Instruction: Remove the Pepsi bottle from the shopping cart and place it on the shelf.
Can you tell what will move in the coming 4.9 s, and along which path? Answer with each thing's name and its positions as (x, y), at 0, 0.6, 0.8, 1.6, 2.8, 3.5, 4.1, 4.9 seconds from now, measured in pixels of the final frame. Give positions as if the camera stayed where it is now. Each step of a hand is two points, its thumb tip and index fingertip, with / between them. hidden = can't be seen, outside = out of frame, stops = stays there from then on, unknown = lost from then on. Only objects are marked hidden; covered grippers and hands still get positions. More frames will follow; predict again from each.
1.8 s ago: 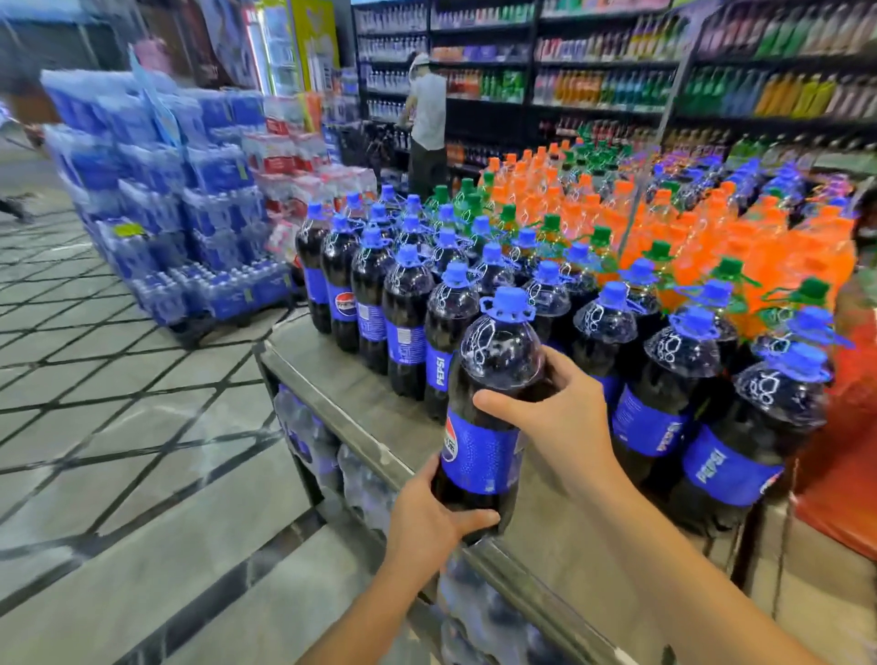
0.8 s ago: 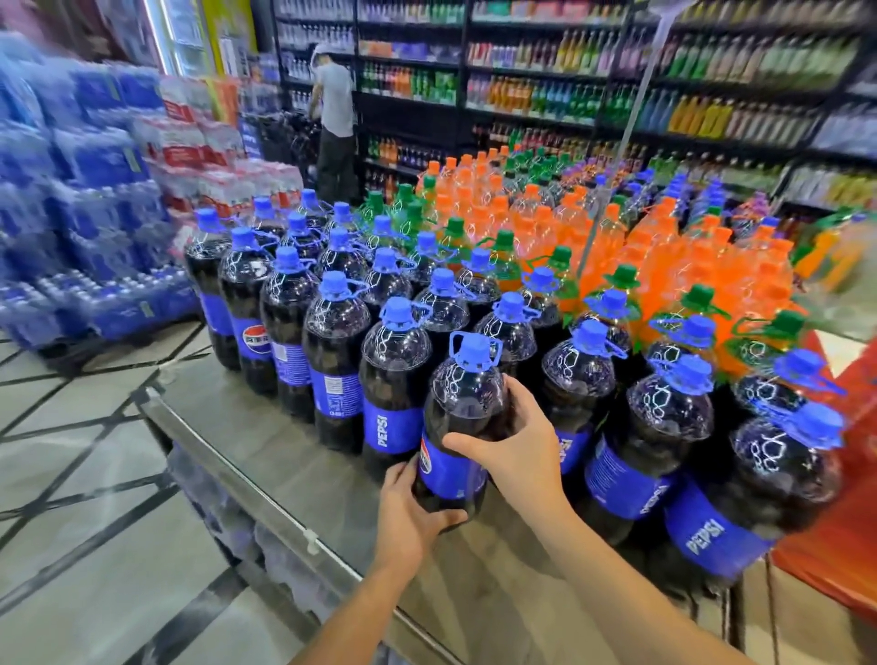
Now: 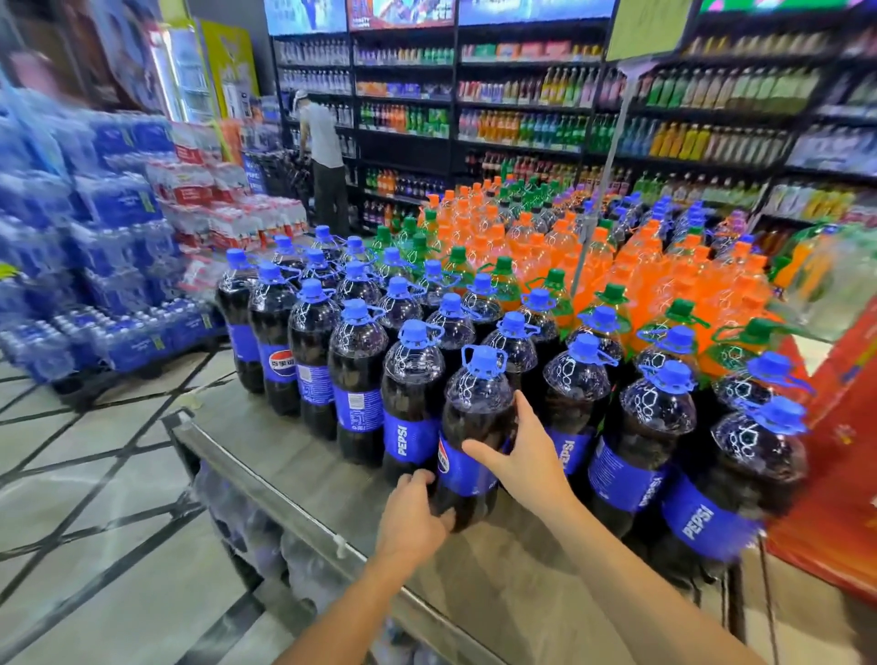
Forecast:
left hand: (456, 513)/(436, 482) (488, 587)/(484, 551) outside/(573, 627) unknown
right hand: (462, 447)/(508, 389) (580, 614)/(600, 588) outside unknown

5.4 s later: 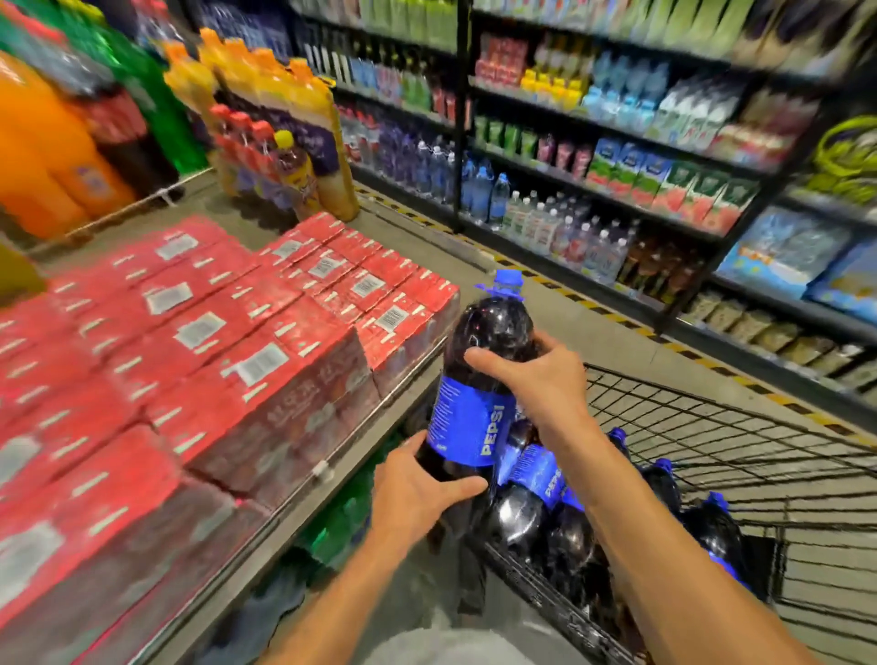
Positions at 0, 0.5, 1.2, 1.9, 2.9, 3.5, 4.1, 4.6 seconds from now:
large Pepsi bottle with blue cap: (477, 404) (318, 473) outside hidden hidden hidden hidden hidden
left hand: (491, 485)/(452, 437) (376, 578)/(319, 528) outside unknown
right hand: (466, 356)/(493, 342) (282, 439)/(318, 382) outside unknown

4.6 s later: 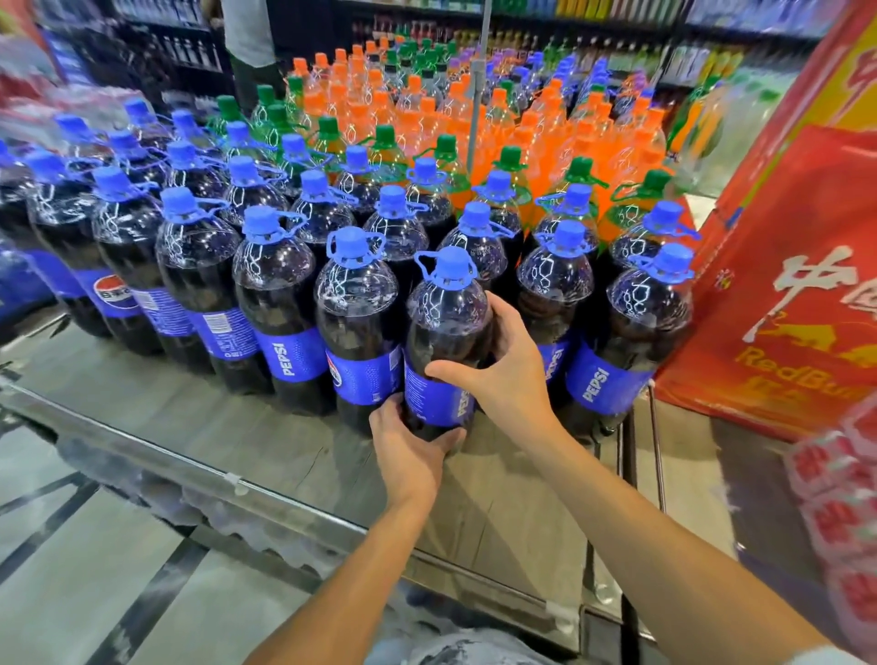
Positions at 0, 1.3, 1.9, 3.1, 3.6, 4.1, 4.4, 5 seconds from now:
left hand: (464, 432)/(409, 393) outside unknown
right hand: (427, 370)/(481, 296) outside unknown

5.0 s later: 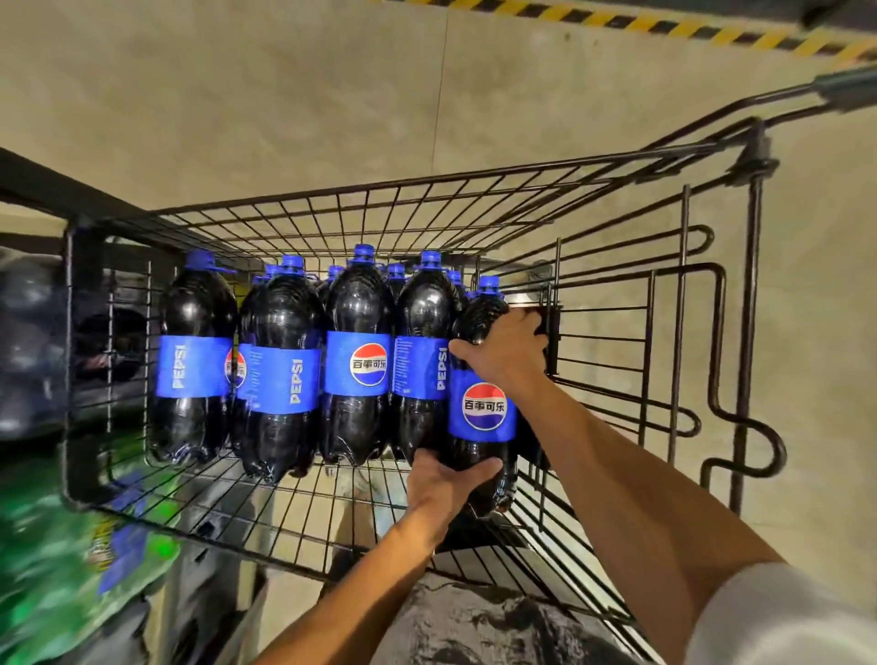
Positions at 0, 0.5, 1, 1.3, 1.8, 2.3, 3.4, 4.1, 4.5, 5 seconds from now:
large Pepsi bottle with blue cap: (484, 398) (438, 391) (170, 457) outside hidden hidden outside outside outside outside
left hand: (500, 468)/(468, 455) (474, 474)/(439, 458) (269, 581)/(216, 548) outside outside outside outside outside outside outside
right hand: (446, 341)/(515, 318) (380, 357)/(443, 313) outside/(7, 397) unknown

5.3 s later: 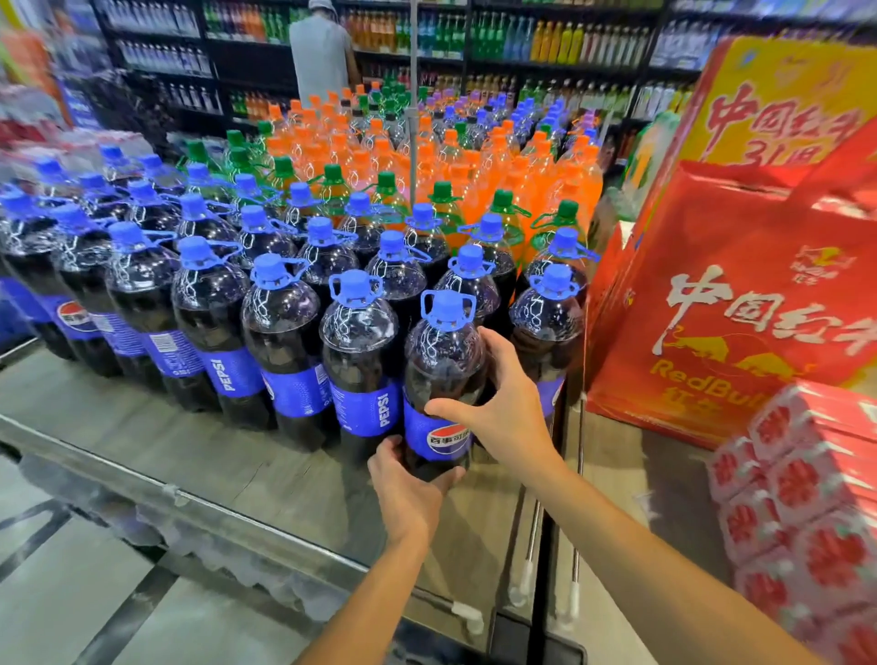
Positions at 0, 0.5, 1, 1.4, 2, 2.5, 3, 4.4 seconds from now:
left hand: (462, 470)/(407, 437) (419, 495)/(405, 452) outside/(482, 612) outside unknown
right hand: (426, 407)/(473, 330) (454, 449)/(487, 396) outside outside unknown

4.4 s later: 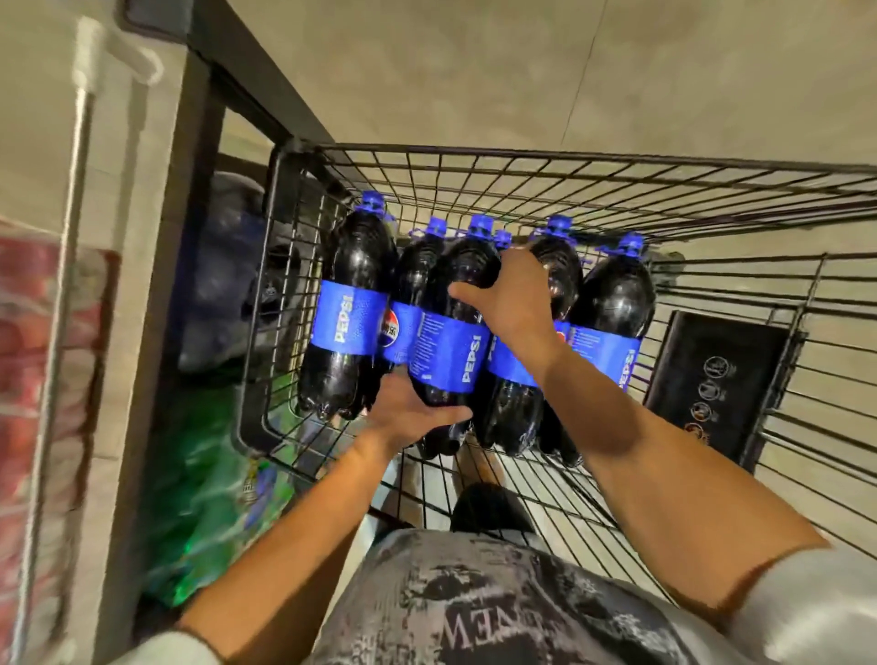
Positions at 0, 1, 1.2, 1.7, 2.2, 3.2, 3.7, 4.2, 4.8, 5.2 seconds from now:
large Pepsi bottle with blue cap: (454, 340) (435, 348) (415, 346) (272, 453) outside outside outside outside outside outside
left hand: (470, 415)/(449, 376) (440, 432)/(428, 397) (425, 441)/(411, 398) (325, 588)/(299, 488) outside outside outside outside outside outside
right hand: (445, 287)/(487, 286) (391, 278)/(444, 246) (377, 277)/(407, 247) (120, 402)/(146, 321) unknown

